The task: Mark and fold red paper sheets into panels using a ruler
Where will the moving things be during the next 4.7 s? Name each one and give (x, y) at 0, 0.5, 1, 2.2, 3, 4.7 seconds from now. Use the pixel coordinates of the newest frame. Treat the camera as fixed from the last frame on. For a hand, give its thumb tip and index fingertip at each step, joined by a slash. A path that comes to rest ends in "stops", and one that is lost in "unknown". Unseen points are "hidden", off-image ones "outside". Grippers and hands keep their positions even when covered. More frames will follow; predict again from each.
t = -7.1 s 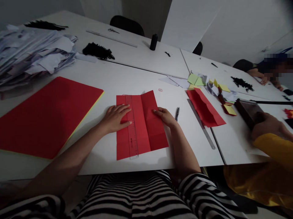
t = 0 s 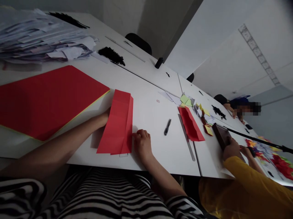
creased red paper sheet: (118, 124) (126, 124) (135, 123) (136, 102) (143, 114) (151, 101)
right hand: (137, 138)/(131, 135) (139, 160)/(132, 158) (148, 130)/(147, 124) (161, 114)/(153, 109) (158, 118)/(155, 119) (166, 115)/(162, 115)

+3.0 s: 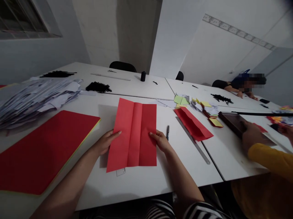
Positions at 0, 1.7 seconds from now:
creased red paper sheet: (134, 134) (139, 118)
left hand: (123, 132)/(125, 130) (118, 126)/(124, 125)
right hand: (151, 133)/(149, 134) (159, 126)/(156, 127)

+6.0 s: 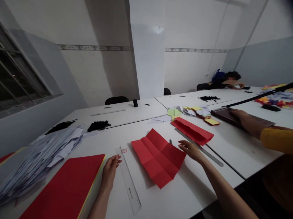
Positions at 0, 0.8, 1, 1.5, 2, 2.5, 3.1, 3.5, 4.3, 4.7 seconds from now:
creased red paper sheet: (158, 156) (156, 159) (156, 162) (149, 164) (148, 165) (143, 157) (143, 146) (143, 146) (138, 151) (141, 147)
left hand: (118, 157)/(118, 156) (134, 166)/(131, 159) (137, 163)/(135, 155) (135, 168)/(136, 159) (129, 164)/(122, 152) (127, 164)/(127, 158) (131, 163)/(132, 159) (138, 161)/(139, 163) (143, 164)/(141, 164) (137, 163)/(134, 163)
right hand: (178, 145)/(178, 143) (176, 159)/(170, 152) (178, 168)/(167, 155) (167, 157)/(165, 144) (158, 152)/(155, 153) (159, 152)/(156, 154) (147, 154)/(147, 156) (145, 154)/(146, 161) (142, 162)/(144, 165) (146, 158)/(149, 161)

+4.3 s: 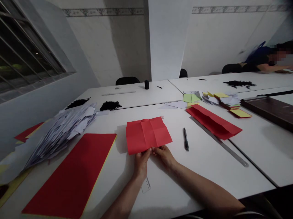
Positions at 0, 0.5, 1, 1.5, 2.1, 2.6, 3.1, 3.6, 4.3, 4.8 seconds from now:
creased red paper sheet: (148, 135) (152, 132) (148, 136) (146, 137) (142, 137) (149, 135) (148, 139) (148, 144) (144, 142) (154, 168)
left hand: (152, 149)/(150, 148) (146, 147)/(143, 146) (151, 149)/(149, 146) (148, 148)/(144, 147) (144, 147)/(140, 149) (147, 148)/(145, 146) (125, 143)/(121, 142) (126, 141)/(130, 137) (133, 150)/(134, 146) (136, 149)/(138, 148)
right hand: (152, 147)/(153, 150) (156, 144)/(159, 146) (152, 150)/(154, 150) (156, 146)/(159, 148) (159, 141)/(159, 140) (154, 145)/(154, 150) unknown

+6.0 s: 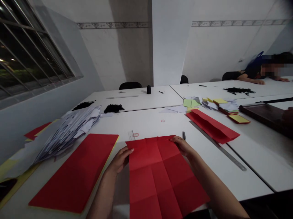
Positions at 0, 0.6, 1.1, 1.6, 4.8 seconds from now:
creased red paper sheet: (161, 176) (156, 171) (155, 177) (159, 193) (220, 129)
left hand: (135, 149)/(134, 149) (131, 148)/(132, 148) (128, 152)/(132, 155) (138, 150)/(141, 142) (99, 167)/(89, 157)
right hand: (171, 140)/(172, 142) (172, 138)/(170, 140) (167, 147)/(162, 145) (165, 158)/(164, 160) (192, 142)/(191, 138)

